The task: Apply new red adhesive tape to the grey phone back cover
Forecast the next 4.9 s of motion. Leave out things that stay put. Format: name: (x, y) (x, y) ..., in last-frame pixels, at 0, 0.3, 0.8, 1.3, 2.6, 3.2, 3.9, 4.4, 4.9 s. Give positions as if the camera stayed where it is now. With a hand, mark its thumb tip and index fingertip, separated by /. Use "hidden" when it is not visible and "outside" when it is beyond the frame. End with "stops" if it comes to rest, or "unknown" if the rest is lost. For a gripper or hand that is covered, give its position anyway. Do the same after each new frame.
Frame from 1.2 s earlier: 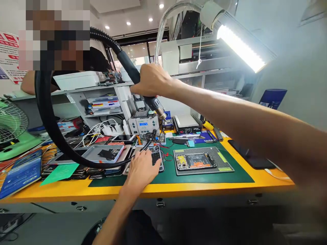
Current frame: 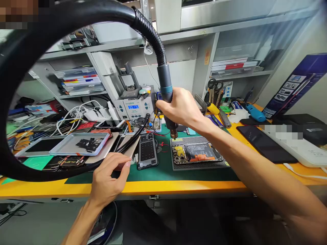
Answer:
hot air gun handpiece with black hose: (168, 102) (168, 102) (168, 103) (175, 104) (198, 104) (209, 104) (220, 105) (225, 106) (229, 111)
left hand: (128, 162)/(132, 163) (128, 165)/(132, 165) (128, 165)/(133, 164) (132, 166)/(137, 162) (135, 168)/(141, 162) (134, 168)/(140, 161) unknown
right hand: (162, 102)/(171, 104) (162, 104)/(171, 105) (162, 106)/(170, 107) (168, 105)/(177, 108) (190, 104)/(199, 106) (201, 104)/(213, 106) (213, 105)/(225, 107) (216, 108)/(228, 111) (219, 112)/(233, 116)

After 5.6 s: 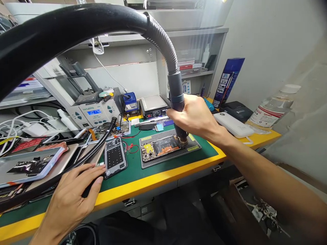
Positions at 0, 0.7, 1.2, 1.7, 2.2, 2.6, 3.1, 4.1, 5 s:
hot air gun handpiece with black hose: (178, 108) (170, 109) (161, 111) (151, 114) (141, 117) (133, 119) (123, 121) (120, 116) (123, 110)
right hand: (171, 111)/(181, 113) (163, 113)/(172, 116) (154, 116)/(161, 119) (144, 117)/(153, 121) (134, 120)/(144, 123) (127, 123)/(137, 126) (117, 125)/(128, 127) (114, 119)/(123, 121) (118, 112)/(124, 114)

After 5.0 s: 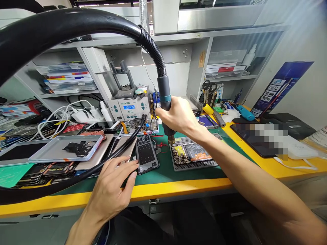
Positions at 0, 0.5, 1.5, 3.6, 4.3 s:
hot air gun handpiece with black hose: (167, 109) (170, 108) (193, 104) outside hidden
right hand: (160, 110)/(168, 113) (163, 109)/(171, 112) (187, 105)/(192, 107) outside unknown

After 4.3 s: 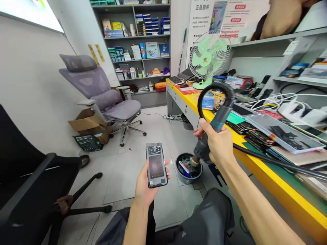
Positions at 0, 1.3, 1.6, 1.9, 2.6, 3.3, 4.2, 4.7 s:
hot air gun handpiece with black hose: (212, 133) (161, 122) (158, 121) (155, 122) (151, 123) (151, 124) (151, 131) (152, 133)
grey phone back cover: (156, 165) (148, 170) (149, 170) (150, 170) (150, 170) (150, 169) (148, 169) (147, 168)
left hand: (153, 162)/(161, 158) (138, 167)/(151, 160) (139, 167)/(153, 161) (140, 167)/(154, 161) (140, 166)/(155, 161) (141, 165)/(153, 161) (139, 164)/(149, 160) (138, 163)/(149, 159)
right hand: (200, 119)/(203, 132) (152, 122)/(161, 117) (149, 122)/(158, 117) (145, 123)/(154, 118) (141, 124)/(150, 119) (140, 127)/(149, 121) (140, 133)/(148, 128) (140, 136)/(148, 131)

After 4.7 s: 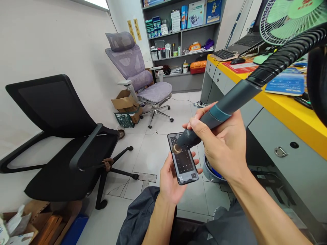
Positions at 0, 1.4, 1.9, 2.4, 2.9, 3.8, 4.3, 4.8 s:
hot air gun handpiece with black hose: (212, 117) (217, 130) (220, 132) (220, 134) (224, 133) (233, 129) (238, 128) (237, 126)
grey phone back cover: (183, 159) (176, 148) (173, 145) stops
left hand: (172, 151)/(186, 149) (168, 143)/(179, 139) (166, 141)/(180, 137) (164, 140)/(178, 136) (163, 141)/(174, 137) stops
right hand: (191, 119)/(206, 113) (192, 133)/(207, 127) (194, 136)/(209, 128) (196, 138)/(209, 131) (200, 137)/(217, 128) (206, 131)/(224, 125) (209, 129)/(228, 124) (209, 126)/(225, 124)

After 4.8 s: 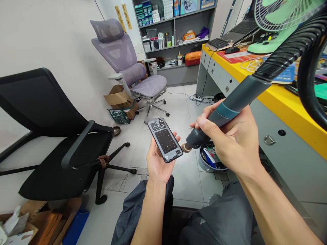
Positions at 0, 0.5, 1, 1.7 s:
hot air gun handpiece with black hose: (223, 114) (221, 111) (218, 107) (215, 100)
grey phone back cover: (165, 140) (167, 141) (170, 145) (175, 152)
left hand: (155, 136)/(167, 131) (156, 137)/(169, 133) (160, 141)/(171, 137) (164, 147)/(177, 142)
right hand: (195, 116)/(211, 113) (195, 114)/(211, 109) (193, 111)/(209, 104) (193, 104)/(207, 96)

